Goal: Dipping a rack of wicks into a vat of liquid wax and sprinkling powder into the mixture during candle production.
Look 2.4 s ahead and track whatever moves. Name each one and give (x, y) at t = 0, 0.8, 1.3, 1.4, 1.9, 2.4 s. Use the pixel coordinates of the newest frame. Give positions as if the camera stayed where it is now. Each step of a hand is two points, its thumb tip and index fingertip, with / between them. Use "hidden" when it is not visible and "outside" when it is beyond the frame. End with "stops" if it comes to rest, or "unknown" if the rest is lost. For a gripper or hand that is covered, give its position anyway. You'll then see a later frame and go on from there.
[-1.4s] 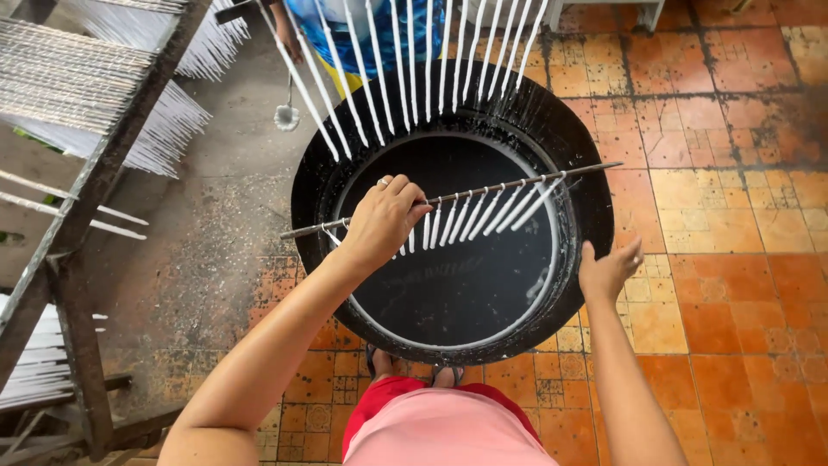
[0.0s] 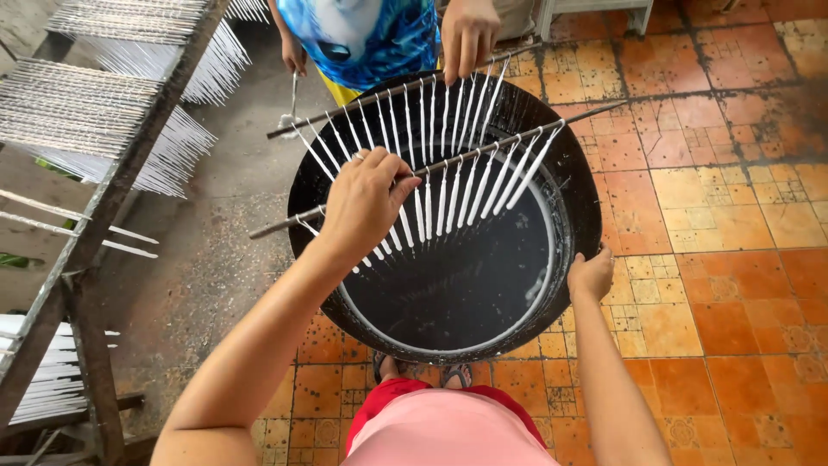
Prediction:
wooden rod with hanging white candles: (442, 179) (444, 191) (450, 195) (450, 194) (446, 191) (452, 247)
left hand: (419, 180)/(404, 179) (413, 184)/(398, 184) (415, 190)/(397, 192) (415, 191)/(397, 194) (413, 192)/(395, 193) (431, 256)/(422, 251)

